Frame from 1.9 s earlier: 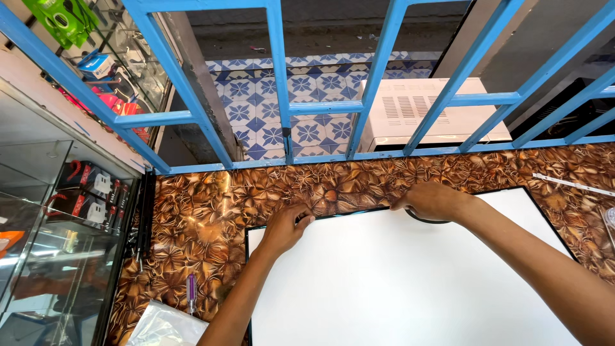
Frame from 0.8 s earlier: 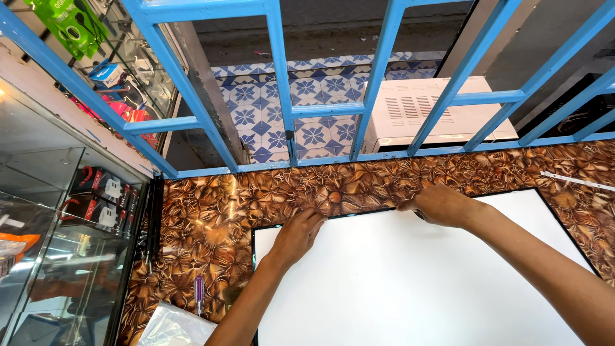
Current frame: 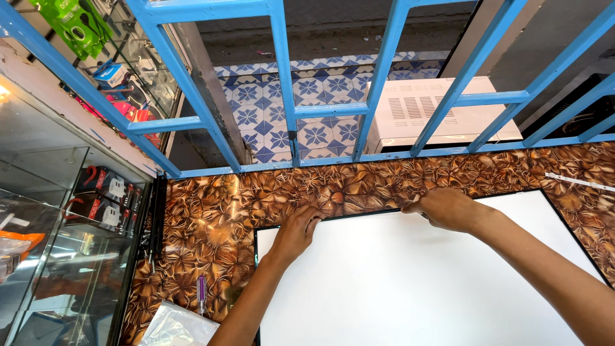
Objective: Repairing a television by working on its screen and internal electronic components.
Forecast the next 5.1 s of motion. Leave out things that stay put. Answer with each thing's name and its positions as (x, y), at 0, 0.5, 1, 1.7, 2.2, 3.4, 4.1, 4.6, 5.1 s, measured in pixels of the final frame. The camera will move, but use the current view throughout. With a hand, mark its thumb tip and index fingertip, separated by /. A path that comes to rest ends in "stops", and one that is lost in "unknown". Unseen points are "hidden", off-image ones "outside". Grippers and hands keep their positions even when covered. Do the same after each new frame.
left hand: (318, 220)/(324, 219) (323, 225)/(328, 225) (323, 227)/(332, 225) (334, 217)/(329, 219) (334, 218)/(328, 220) (350, 215)/(333, 215) (382, 209)/(376, 218) (382, 210)/(383, 214) (373, 216)/(379, 215)
right hand: (427, 210)/(407, 213) (425, 210)/(404, 212) (426, 208)/(404, 211) (427, 207)/(406, 210) (423, 207)/(403, 210) (421, 214)/(414, 214) (425, 212)/(420, 214) (424, 208)/(412, 211) (459, 203)/(434, 208)

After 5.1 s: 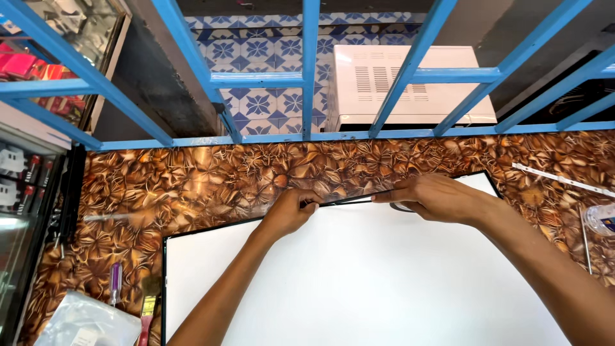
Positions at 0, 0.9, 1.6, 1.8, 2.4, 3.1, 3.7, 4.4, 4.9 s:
left hand: (313, 205)/(322, 204) (323, 206)/(331, 206) (314, 213)/(327, 209) (320, 214)/(332, 208) (347, 215)/(352, 206) (366, 215)/(372, 205) (380, 215)/(385, 203) (389, 210)/(396, 201) (385, 208)/(394, 204)
right hand: (402, 199)/(376, 202) (415, 197)/(391, 197) (425, 199)/(402, 202) (427, 198)/(404, 203) (426, 196)/(404, 202) (425, 194)/(404, 199) (421, 192)/(402, 199) (420, 198)/(406, 199) (473, 198)/(449, 199)

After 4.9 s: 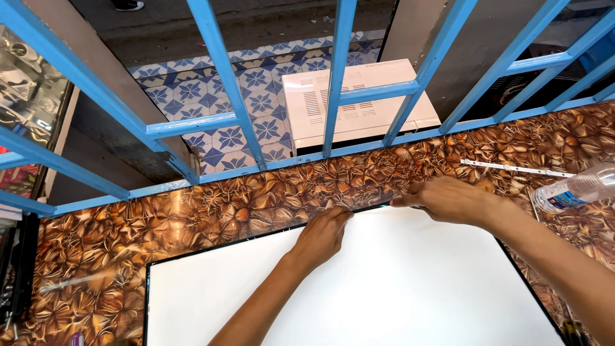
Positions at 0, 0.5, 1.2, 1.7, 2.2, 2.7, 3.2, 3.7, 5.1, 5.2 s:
left hand: (342, 225)/(351, 219) (345, 224)/(353, 218) (364, 226)/(366, 215) (382, 224)/(382, 213) (380, 228)/(385, 210) (335, 231)/(342, 220) (353, 226)/(354, 218) (382, 224)/(382, 217) (405, 228)/(405, 220) (405, 228)/(405, 220)
right hand: (417, 202)/(398, 207) (416, 200)/(396, 207) (418, 205)/(398, 208) (420, 206)/(400, 209) (421, 206)/(411, 212) (423, 208)/(408, 212) (426, 215)/(413, 213) (457, 213)/(438, 211) (499, 204)/(477, 213) (498, 204)/(477, 213)

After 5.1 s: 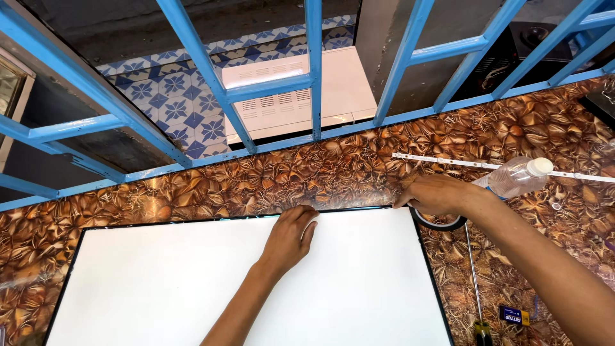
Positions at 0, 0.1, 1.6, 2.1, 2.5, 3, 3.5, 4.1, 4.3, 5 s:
left hand: (313, 224)/(318, 216) (314, 225)/(319, 216) (328, 222)/(327, 213) (344, 221)/(343, 211) (363, 221)/(361, 209) (376, 217)/(376, 207) (380, 217)/(379, 206) (384, 220)/(382, 206) (386, 220)/(384, 206) (380, 215)/(384, 207)
right hand: (412, 199)/(394, 208) (412, 199)/(394, 208) (430, 203)/(395, 205) (425, 200)/(393, 204) (423, 200)/(393, 205) (422, 200)/(395, 204) (426, 201)/(400, 202) (428, 198)/(408, 201) (429, 199)/(408, 201) (437, 200)/(414, 205)

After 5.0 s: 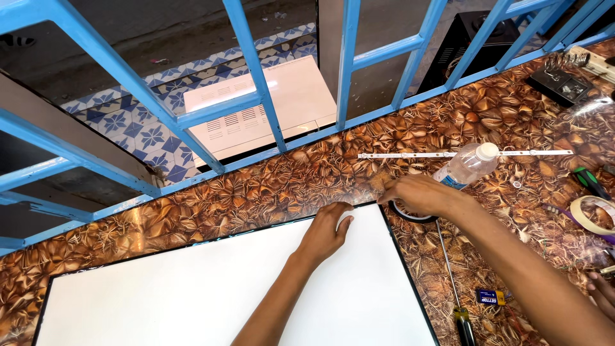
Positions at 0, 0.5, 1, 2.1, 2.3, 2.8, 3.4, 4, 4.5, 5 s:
left hand: (350, 218)/(354, 210) (352, 218)/(357, 209) (350, 216)/(356, 209) (367, 216)/(369, 205) (371, 216)/(373, 204) (371, 218)/(374, 203) (305, 216)/(315, 212) (310, 218)/(306, 218) (348, 206)/(344, 206) (359, 202)/(344, 204)
right hand: (403, 196)/(383, 204) (402, 196)/(381, 204) (402, 195)/(382, 204) (400, 198)/(381, 204) (399, 196)/(381, 201) (402, 197)/(380, 192) stops

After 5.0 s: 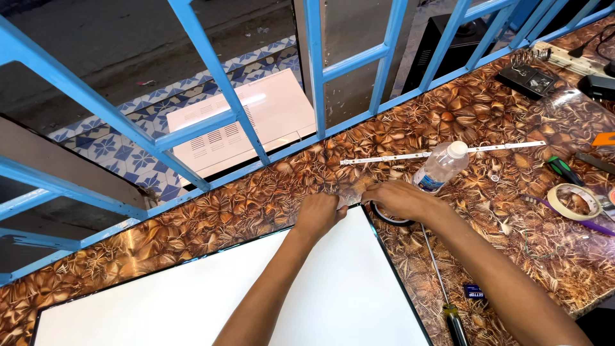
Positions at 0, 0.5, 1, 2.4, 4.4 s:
left hand: (344, 210)/(330, 212) (359, 204)/(351, 210) (359, 203)/(352, 213) (352, 204)/(344, 214) (361, 201)/(348, 212)
right hand: (380, 200)/(362, 202) (379, 199)/(364, 203) (392, 206)/(386, 195) (582, 318)/(561, 314) outside

